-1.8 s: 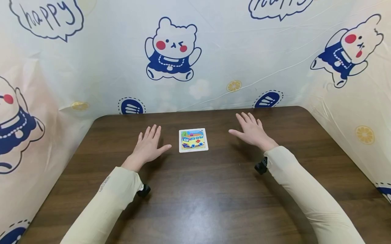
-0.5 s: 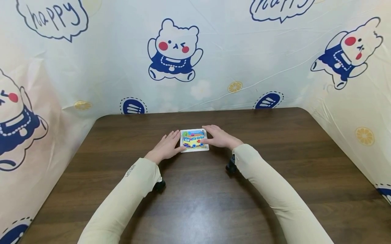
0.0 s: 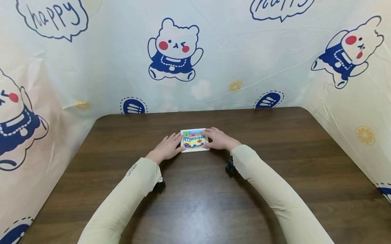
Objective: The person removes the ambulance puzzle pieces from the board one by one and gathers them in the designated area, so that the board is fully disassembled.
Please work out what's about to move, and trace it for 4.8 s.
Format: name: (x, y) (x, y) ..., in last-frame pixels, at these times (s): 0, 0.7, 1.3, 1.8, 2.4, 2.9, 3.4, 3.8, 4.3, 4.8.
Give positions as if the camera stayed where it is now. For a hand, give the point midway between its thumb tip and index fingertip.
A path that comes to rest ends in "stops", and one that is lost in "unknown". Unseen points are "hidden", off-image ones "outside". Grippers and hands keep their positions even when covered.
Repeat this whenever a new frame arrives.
white ambulance puzzle board: (195, 140) (198, 145) (201, 153) (204, 160) stops
green corner puzzle piece: (186, 134) (190, 139) (191, 147) (193, 153) stops
blue and red edge puzzle piece: (194, 133) (198, 138) (200, 145) (202, 151) stops
blue and orange corner puzzle piece: (202, 133) (205, 138) (207, 145) (210, 150) stops
ambulance windshield puzzle piece: (187, 140) (190, 145) (193, 153) (195, 159) stops
right hand: (196, 140) (200, 146) (203, 154) (206, 161) (199, 154) (190, 154) stops

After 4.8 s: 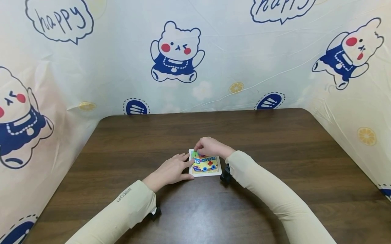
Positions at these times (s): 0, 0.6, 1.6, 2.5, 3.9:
green corner puzzle piece: (195, 154) (195, 154) (195, 153) (221, 141) (228, 150)
right hand: (190, 152) (190, 152) (193, 150) (220, 138) (225, 146)

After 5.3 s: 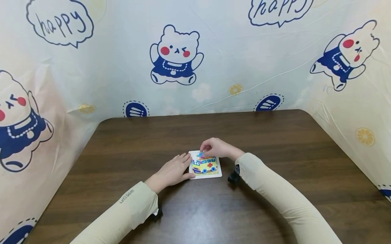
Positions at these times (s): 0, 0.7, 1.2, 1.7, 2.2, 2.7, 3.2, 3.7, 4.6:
blue and red edge puzzle piece: (202, 155) (201, 155) (202, 154) (202, 154) (203, 155) (207, 150) (221, 147) (238, 147) (240, 150)
right hand: (196, 155) (193, 159) (193, 159) (194, 156) (199, 152) (203, 148) (217, 143) (235, 144) (237, 147)

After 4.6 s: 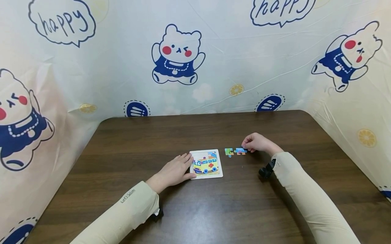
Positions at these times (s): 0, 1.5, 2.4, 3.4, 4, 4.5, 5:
blue and orange corner puzzle piece: (213, 155) (213, 155) (214, 154) (213, 153) (214, 152) (220, 149) (231, 146)
right hand: (238, 147) (205, 158) (205, 160) (209, 152) (211, 150) (217, 146) (227, 144)

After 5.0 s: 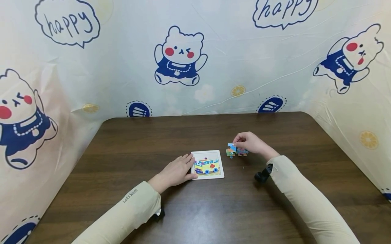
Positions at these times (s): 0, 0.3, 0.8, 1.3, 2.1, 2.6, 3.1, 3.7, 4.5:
blue and orange corner puzzle piece: (232, 147) (239, 147) (249, 149) (254, 151) stops
right hand: (229, 145) (235, 144) (246, 146) (250, 148) (251, 148) (247, 144) (231, 143) (210, 154) (196, 164)

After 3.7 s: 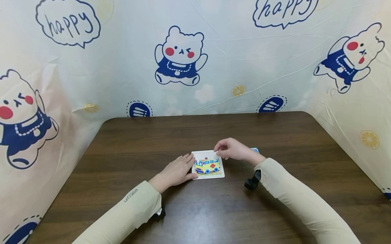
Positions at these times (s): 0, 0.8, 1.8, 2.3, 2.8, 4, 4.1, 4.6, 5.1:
ambulance windshield puzzle piece: (200, 164) (200, 164) (199, 163) (199, 163) (200, 162) (220, 152) (224, 152) (232, 157) (234, 162)
right hand: (210, 153) (197, 164) (196, 162) (195, 161) (196, 161) (217, 149) (219, 150) (228, 154) (230, 159)

